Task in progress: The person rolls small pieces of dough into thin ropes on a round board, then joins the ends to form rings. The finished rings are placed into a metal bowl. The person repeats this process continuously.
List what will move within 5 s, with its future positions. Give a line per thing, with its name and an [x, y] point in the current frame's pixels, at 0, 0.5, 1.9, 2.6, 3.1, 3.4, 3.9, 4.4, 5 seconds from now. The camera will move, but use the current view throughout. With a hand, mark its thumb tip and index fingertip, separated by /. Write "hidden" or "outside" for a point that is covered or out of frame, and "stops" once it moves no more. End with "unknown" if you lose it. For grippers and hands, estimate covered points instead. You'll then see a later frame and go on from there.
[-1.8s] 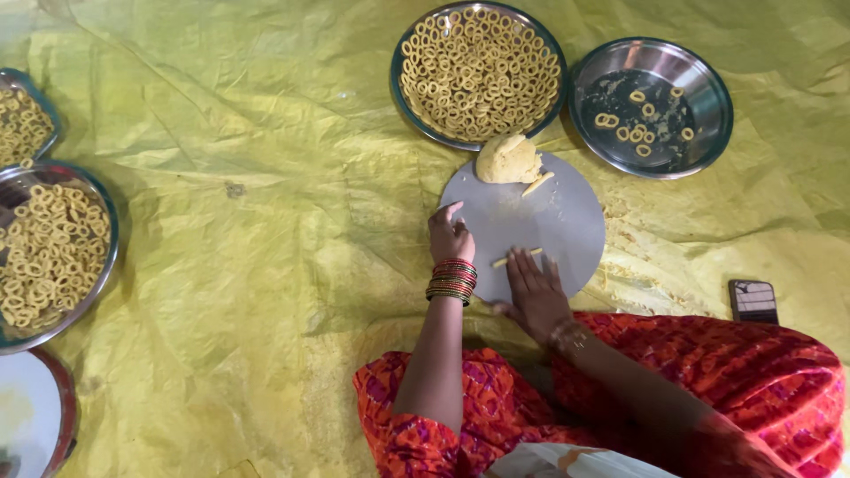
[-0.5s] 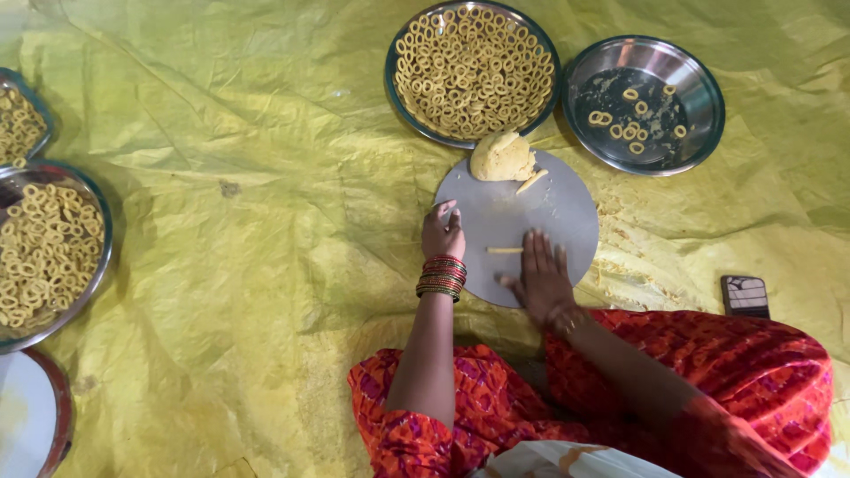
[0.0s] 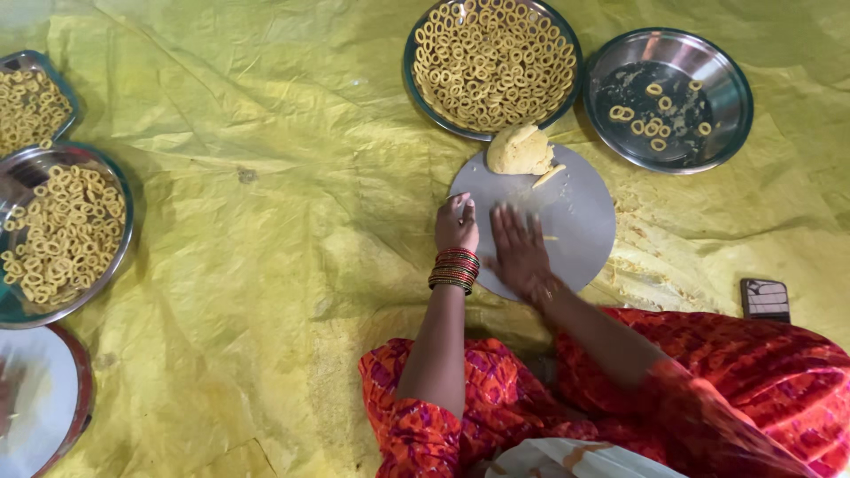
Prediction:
thin dough rope: [529, 239] [526, 257] [525, 237] [530, 233] [529, 255] [528, 211] [532, 241] [532, 249] [531, 249]
right hand: [484, 262]/[497, 212] [490, 310]/[501, 258] [501, 261]/[522, 215] [508, 250]/[535, 209] [511, 295]/[533, 247] [509, 217]/[534, 177] [481, 273]/[497, 225] [478, 284]/[491, 236] [474, 285]/[489, 238]

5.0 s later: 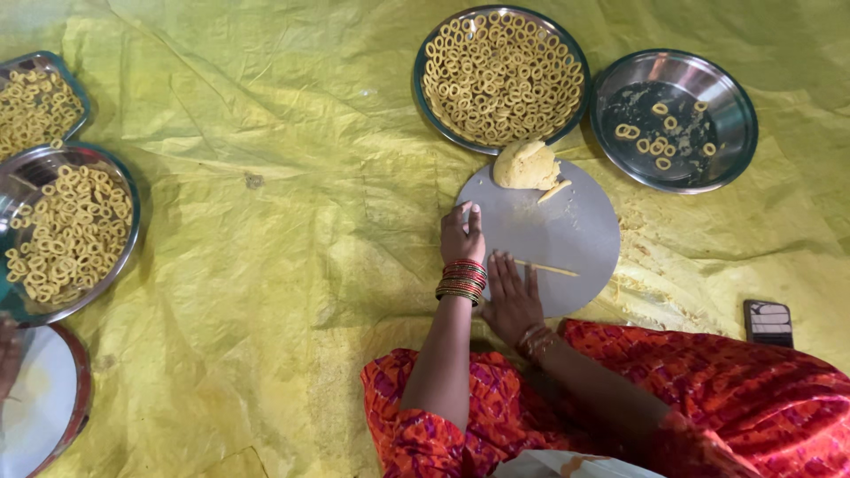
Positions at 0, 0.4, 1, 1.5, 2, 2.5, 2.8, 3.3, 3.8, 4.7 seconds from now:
thin dough rope: [537, 266] [536, 255] [536, 250] [535, 248] [533, 278] [540, 258] [540, 247] [536, 266] [541, 264] [541, 260]
right hand: [479, 299]/[495, 253] [483, 280]/[496, 237] [489, 256]/[514, 215] [491, 257]/[514, 213] [493, 317]/[514, 268] [511, 288]/[538, 243] [513, 267]/[540, 225] [509, 311]/[535, 263] [513, 300]/[543, 256] [549, 297]/[564, 248]

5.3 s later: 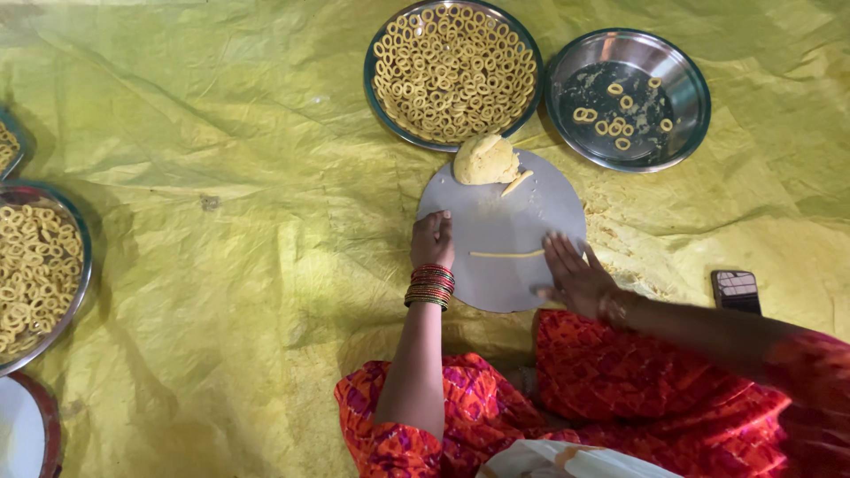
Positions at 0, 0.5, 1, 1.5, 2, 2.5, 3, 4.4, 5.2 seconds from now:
thin dough rope: [521, 255] [523, 255] [525, 239] [527, 242] [531, 259] [535, 262] [528, 243] [510, 252] [504, 233]
left hand: [448, 214]/[444, 213] [447, 213]/[443, 215] [445, 213]/[440, 214] [445, 213]/[441, 215] [447, 215]/[443, 215] [449, 215]/[445, 213] [447, 221]/[442, 219] [439, 233]/[439, 223] [405, 207]/[401, 199]
right hand: [536, 290]/[547, 238] [547, 294]/[555, 242] [528, 253]/[545, 205] [527, 249]/[543, 200] [533, 291]/[544, 241] [539, 303]/[547, 248] [517, 265]/[531, 215] [531, 297]/[543, 248] [521, 282]/[533, 235]

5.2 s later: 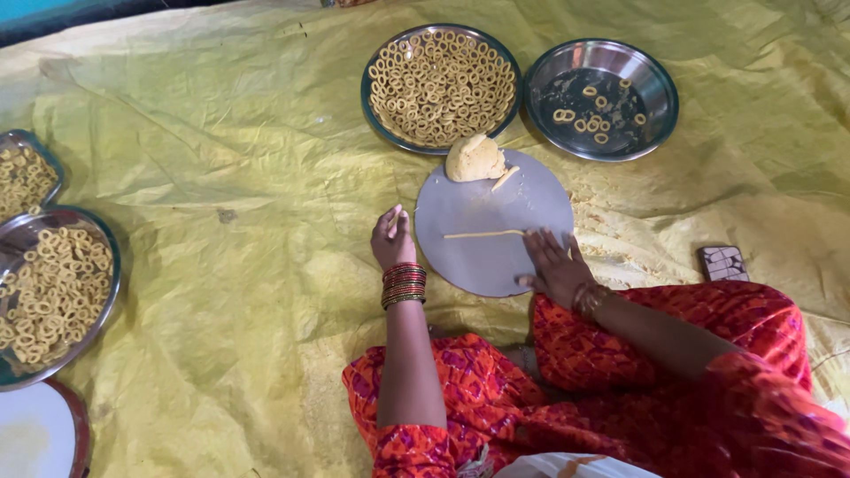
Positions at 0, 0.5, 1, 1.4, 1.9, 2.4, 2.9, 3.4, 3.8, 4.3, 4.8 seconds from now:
thin dough rope: [499, 232] [497, 224] [494, 233] [498, 234] [497, 237] [509, 252] [496, 244] [499, 250] [497, 252] [500, 242] [506, 260]
left hand: [404, 215]/[401, 208] [408, 213]/[404, 209] [421, 223]/[415, 220] [445, 231]/[438, 221] [457, 248]/[457, 248] [490, 242]/[482, 232] [490, 244]/[477, 231] [490, 256]/[492, 231] [497, 252]/[491, 238] [492, 252]/[484, 238] [493, 249]/[491, 230]
right hand: [519, 277]/[527, 232] [492, 242]/[517, 206] [489, 251]/[513, 213] [501, 280]/[517, 237] [527, 253]/[527, 228] [504, 267]/[504, 251] [519, 253]/[513, 243] [519, 254]/[511, 248] [520, 252]/[514, 247] [533, 249]/[518, 233] [517, 244]/[503, 244]

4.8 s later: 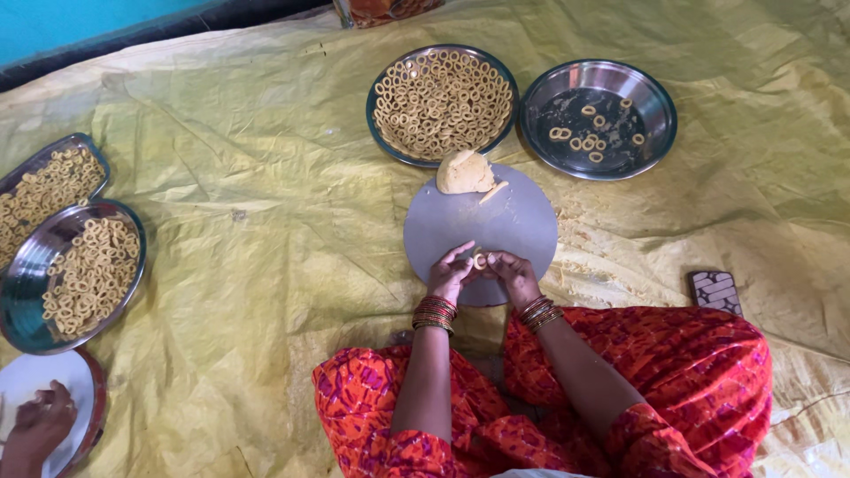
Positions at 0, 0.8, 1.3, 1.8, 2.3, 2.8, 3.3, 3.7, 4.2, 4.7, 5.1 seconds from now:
thin dough rope: [483, 272] [482, 271] [484, 272] [486, 273] [486, 274] [481, 265] [474, 255] [481, 246] [468, 254] [477, 254] [485, 246]
dough ring: [479, 262] [551, 210] [557, 213] [564, 217] [561, 119] stops
left hand: [472, 261]/[473, 243] [465, 262]/[463, 251] [469, 273]/[481, 261] [460, 273]/[465, 266] [461, 272]/[463, 272] [474, 262]/[468, 251] [470, 257]/[468, 240] [471, 256]/[468, 241] [468, 247]/[462, 240] [477, 258]/[473, 245] [474, 259]/[471, 245]
right hand: [493, 258]/[482, 257] [562, 213]/[555, 210] [629, 173]/[622, 165] [579, 213]/[567, 218] [553, 217]/[545, 216] [507, 247]/[499, 224] [483, 271]/[478, 252] [498, 244]/[486, 238] [480, 261]/[472, 253] [485, 254]/[480, 251] [499, 246]/[488, 235]

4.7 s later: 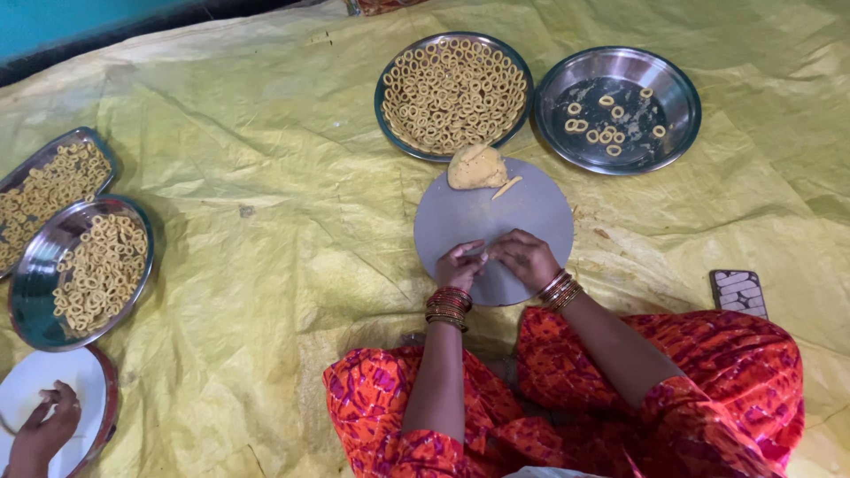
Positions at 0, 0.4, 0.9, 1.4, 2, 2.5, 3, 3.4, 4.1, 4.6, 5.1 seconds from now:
thin dough rope: [487, 254] [495, 244] [489, 250] [496, 244] [504, 237] [504, 237] [503, 242] [495, 244] [507, 241] [509, 243] hidden
short dough strip: [506, 187] [506, 187] [506, 187] [506, 187] [506, 187] [500, 194] [507, 237] [500, 248] [508, 247] [510, 248] hidden
dough ring: hidden hidden hidden [489, 254] [578, 140] stops
left hand: [487, 256]/[483, 243] [484, 257]/[480, 242] [483, 253]/[479, 239] [480, 249]/[480, 240] [480, 250]/[479, 243] [477, 247]/[477, 240] [477, 249]/[476, 239] [475, 246]/[474, 240] [475, 247]/[475, 242] [477, 251]/[477, 245] [473, 245]/[473, 240]
right hand: [496, 254]/[491, 250] [510, 245]/[499, 234] [503, 245]/[488, 244] [505, 250]/[495, 246] [542, 191]/[546, 180] [510, 196]/[509, 175] [520, 241]/[520, 232] [502, 252]/[499, 231] [532, 225]/[525, 217] [527, 234]/[518, 225] [480, 259]/[501, 217]

